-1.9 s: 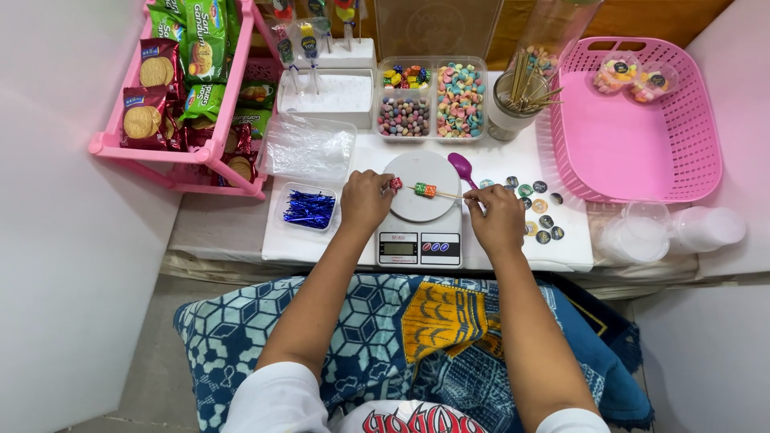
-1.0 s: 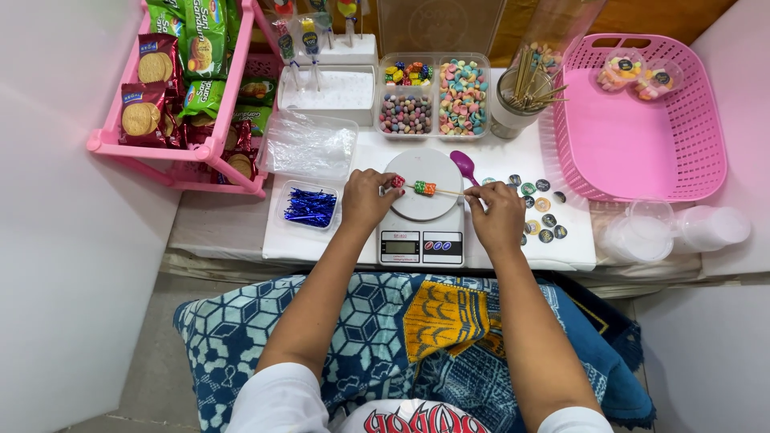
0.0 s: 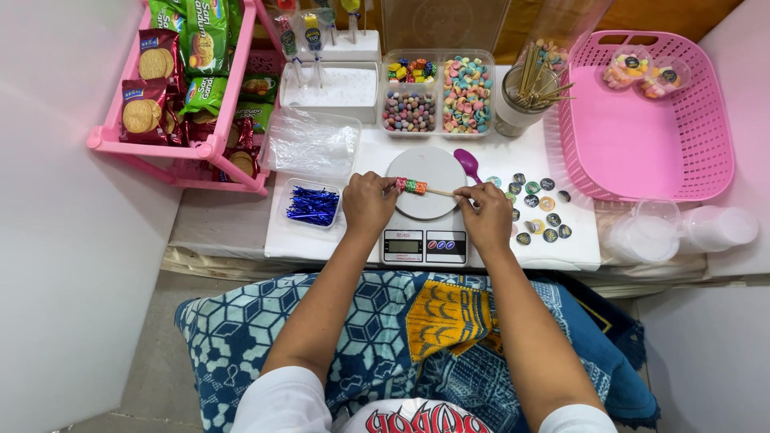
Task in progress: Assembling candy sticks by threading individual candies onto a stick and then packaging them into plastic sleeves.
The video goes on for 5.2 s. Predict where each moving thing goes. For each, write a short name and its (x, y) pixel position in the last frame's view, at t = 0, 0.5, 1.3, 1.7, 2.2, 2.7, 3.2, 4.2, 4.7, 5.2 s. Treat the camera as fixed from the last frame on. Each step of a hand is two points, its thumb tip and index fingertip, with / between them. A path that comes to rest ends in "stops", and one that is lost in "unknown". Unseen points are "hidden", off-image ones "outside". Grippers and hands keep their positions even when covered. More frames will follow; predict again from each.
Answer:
clear plastic sleeve: hidden hidden hidden hidden hidden hidden hidden hidden (332, 204) (352, 211)
left hand: (393, 192)/(392, 183) (398, 209)/(390, 189) (405, 210)/(394, 189) (411, 212)/(397, 189) (412, 216)/(389, 188) (376, 243)/(373, 220) (368, 263)/(370, 245) (313, 144)/(311, 129) (336, 184)/(327, 187) (366, 205)/(344, 194)
right hand: (458, 198)/(456, 195) (477, 197)/(477, 179) (486, 200)/(484, 184) (495, 204)/(491, 190) (491, 207)/(489, 191) (491, 235)/(487, 223) (487, 244)/(483, 229) (473, 229)/(475, 199) (467, 221)/(461, 205) (465, 223)/(463, 215)

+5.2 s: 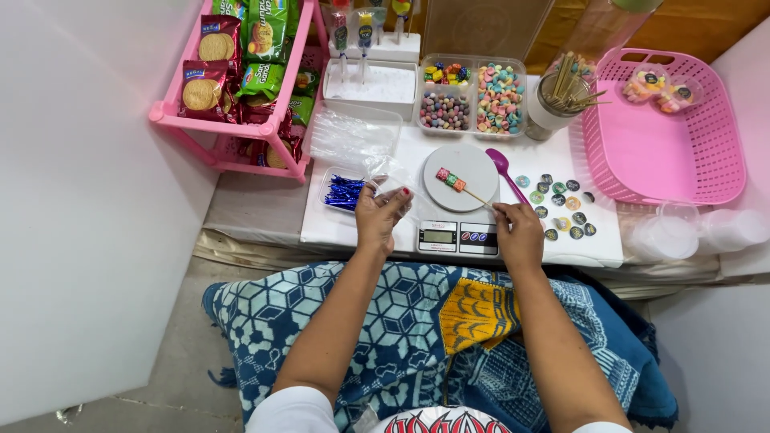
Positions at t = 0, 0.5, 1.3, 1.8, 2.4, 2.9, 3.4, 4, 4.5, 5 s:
wooden skewer with candies: (466, 190) (466, 192) (443, 205) (439, 202) (437, 205) (439, 211) (443, 215) (455, 207) (447, 215) (454, 212)
red candy: (443, 174) (442, 175) (415, 193) (411, 189) (408, 191) (420, 192) (433, 191) (454, 182) (452, 192) (458, 189)
clear plastic sleeve: (392, 196) (380, 189) (385, 190) (429, 196) (431, 203) (435, 208) (439, 203) (455, 199) stops
left hand: (408, 191)/(384, 180) (384, 181)/(371, 180) (400, 184)/(385, 181) (445, 214)/(427, 196) (439, 207)/(433, 202) (443, 213)/(437, 204) (453, 218)/(446, 215) (448, 217)/(448, 213) (447, 219)/(449, 221) (452, 223)/(448, 215)
right hand: (496, 215)/(494, 207) (498, 214)/(498, 208) (480, 217)/(479, 213) (474, 217)/(473, 213) (469, 221)/(469, 216) (462, 224)/(467, 208) (450, 237)/(450, 231) (454, 226)/(454, 225) (444, 235)/(447, 234) (456, 224)/(456, 221)

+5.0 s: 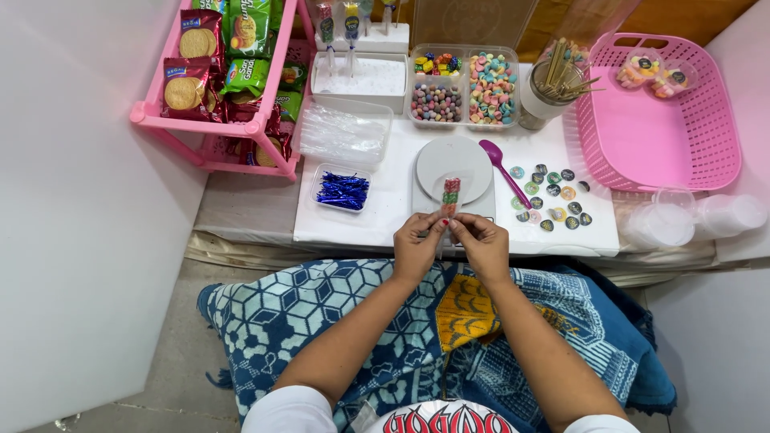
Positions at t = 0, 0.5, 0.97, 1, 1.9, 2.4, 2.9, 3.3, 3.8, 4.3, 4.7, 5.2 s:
wooden skewer with candies: (449, 209) (455, 217) (454, 216) (452, 216) (459, 207) (381, 172) (291, 147) (293, 144) (298, 143) (300, 142) (304, 140) (325, 145)
red candy: (452, 185) (460, 195) (462, 197) (459, 196) (472, 186) (386, 146) (284, 118) (287, 115) (296, 115) (296, 114) (301, 112) (324, 117)
clear plastic sleeve: (450, 202) (455, 217) (455, 210) (454, 210) (462, 201) (383, 164) (288, 135) (290, 133) (297, 133) (299, 132) (302, 130) (324, 135)
left hand: (447, 221)/(443, 213) (455, 233)/(446, 213) (450, 225)/(452, 246) (450, 226)/(449, 247) (446, 220)/(453, 225) (377, 183)/(390, 192) (294, 164)/(307, 168) (297, 165)/(310, 161) (300, 165)/(310, 154) (301, 163)/(302, 159) (304, 161)/(304, 159) (321, 165)/(320, 164)
right hand: (451, 221)/(451, 218) (452, 231)/(452, 231) (451, 228)/(454, 226) (451, 229)/(454, 226) (442, 213)/(446, 213) (402, 206)/(398, 198) (345, 201)/(343, 197) (343, 200)/(345, 197) (346, 196)/(341, 188) (351, 193)/(345, 180) (348, 190)/(343, 182) (349, 180)/(345, 172)

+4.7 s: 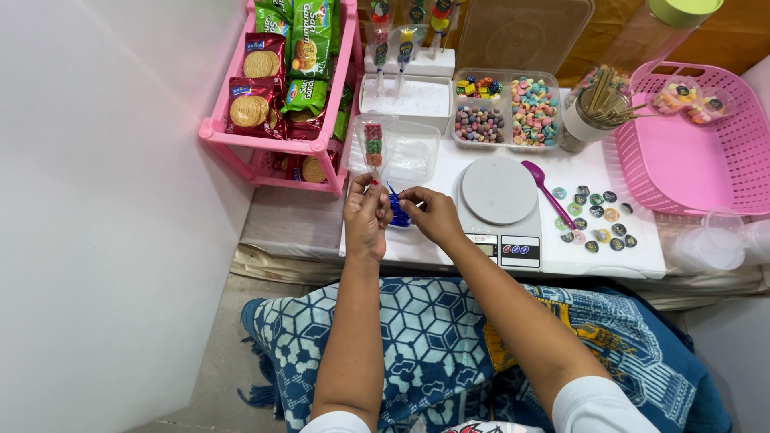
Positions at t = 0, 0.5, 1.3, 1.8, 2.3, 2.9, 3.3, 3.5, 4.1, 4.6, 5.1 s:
wooden skewer with candies: (374, 158) (393, 163) (490, 202) (507, 215) (521, 213) (497, 218) (496, 218) (487, 217) (490, 216) (495, 220) (499, 216)
red candy: (373, 131) (394, 136) (498, 177) (522, 194) (535, 198) (512, 198) (512, 199) (501, 197) (501, 195) (507, 196) (507, 191)
clear plastic sleeve: (373, 148) (393, 153) (493, 194) (515, 205) (529, 205) (505, 209) (505, 208) (496, 207) (498, 206) (502, 208) (504, 204)
blue twist tie: (393, 191) (402, 191) (488, 224) (495, 230) (497, 234) (485, 235) (482, 234) (477, 234) (477, 230) (486, 235) (498, 239)
left hand: (373, 178)/(372, 176) (388, 183)/(386, 181) (482, 219)/(475, 218) (491, 230)/(493, 228) (495, 234)/(505, 236) (474, 225)/(482, 238) (471, 223)/(477, 237) (464, 223)/(472, 239) (471, 222)/(473, 238) (482, 222)/(479, 241) (494, 233)/(493, 234)
right hand: (405, 207)/(400, 199) (410, 197)/(406, 189) (498, 230)/(505, 218) (496, 233)/(496, 225) (501, 231)/(496, 220) (486, 235)/(488, 234) (486, 233)/(486, 233) (483, 236)/(479, 239) (487, 228)/(488, 236) (490, 227)/(497, 232) (499, 230)/(513, 222)

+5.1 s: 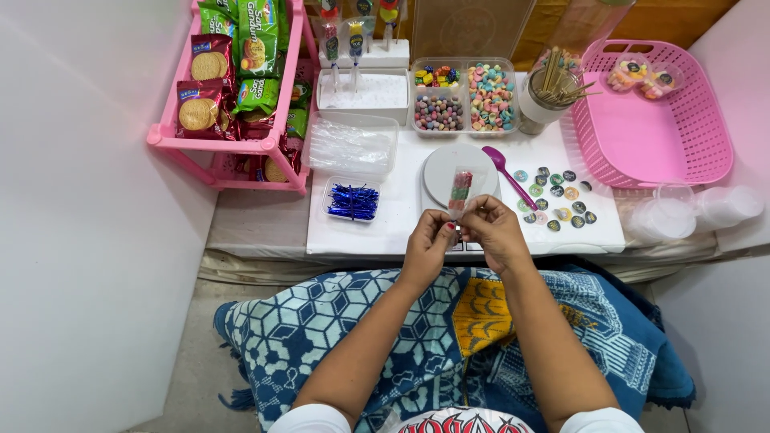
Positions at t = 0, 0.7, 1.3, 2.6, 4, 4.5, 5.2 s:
wooden skewer with candies: (457, 204) (463, 206) (453, 199) (464, 201) (456, 230) (461, 245) (459, 243)
red candy: (463, 179) (472, 182) (458, 173) (472, 177) (454, 210) (460, 224) (465, 222)
clear plastic sleeve: (461, 192) (467, 195) (456, 189) (467, 190) (454, 224) (459, 238) (460, 236)
blue twist tie: (457, 227) (459, 226) (455, 221) (461, 221) (459, 248) (462, 263) (454, 257)
left hand: (452, 222)/(452, 222) (454, 223)/(452, 229) (447, 218)/(445, 225) (452, 219)/(451, 225) (437, 212)/(435, 201) (444, 213)/(447, 209) (450, 223)/(454, 224)
right hand: (459, 218)/(471, 210) (460, 222)/(460, 223) (458, 225)/(458, 213) (464, 222)/(464, 221) (455, 226)/(456, 218) (468, 215)/(463, 213) (476, 209)/(466, 204)

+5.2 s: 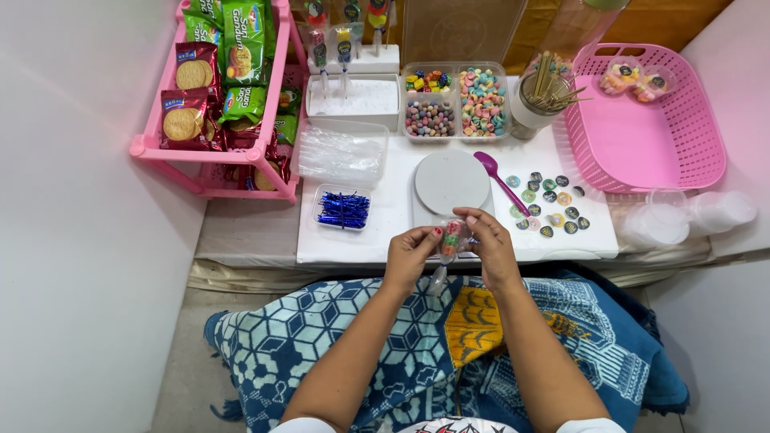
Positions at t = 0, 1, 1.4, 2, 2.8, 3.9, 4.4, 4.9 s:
wooden skewer with candies: (448, 250) (456, 250) (456, 252) (428, 217) (423, 208) (444, 220) (451, 224) (446, 234)
red candy: (454, 229) (457, 232) (448, 218) (436, 198) (429, 188) (445, 199) (454, 208) (445, 217)
clear plastic sleeve: (449, 243) (453, 244) (452, 249) (431, 210) (427, 199) (444, 211) (452, 216) (446, 226)
round dark sticker: (571, 213) (571, 213) (571, 213) (576, 213) (581, 214) (451, 217) (451, 218) (446, 226)
left hand: (439, 230)/(443, 230) (462, 252)/(452, 240) (465, 261)/(453, 256) (431, 229)/(433, 232) (418, 226)/(430, 221) (447, 238)/(446, 233) (455, 248)/(454, 242) (448, 238)/(436, 216)
right hand: (465, 216)/(454, 210) (461, 212)/(450, 226) (445, 228)/(444, 227) (560, 186)/(555, 180) (573, 217)/(573, 212) (454, 225)/(456, 215) (453, 223)/(479, 197) (449, 235)/(468, 198)

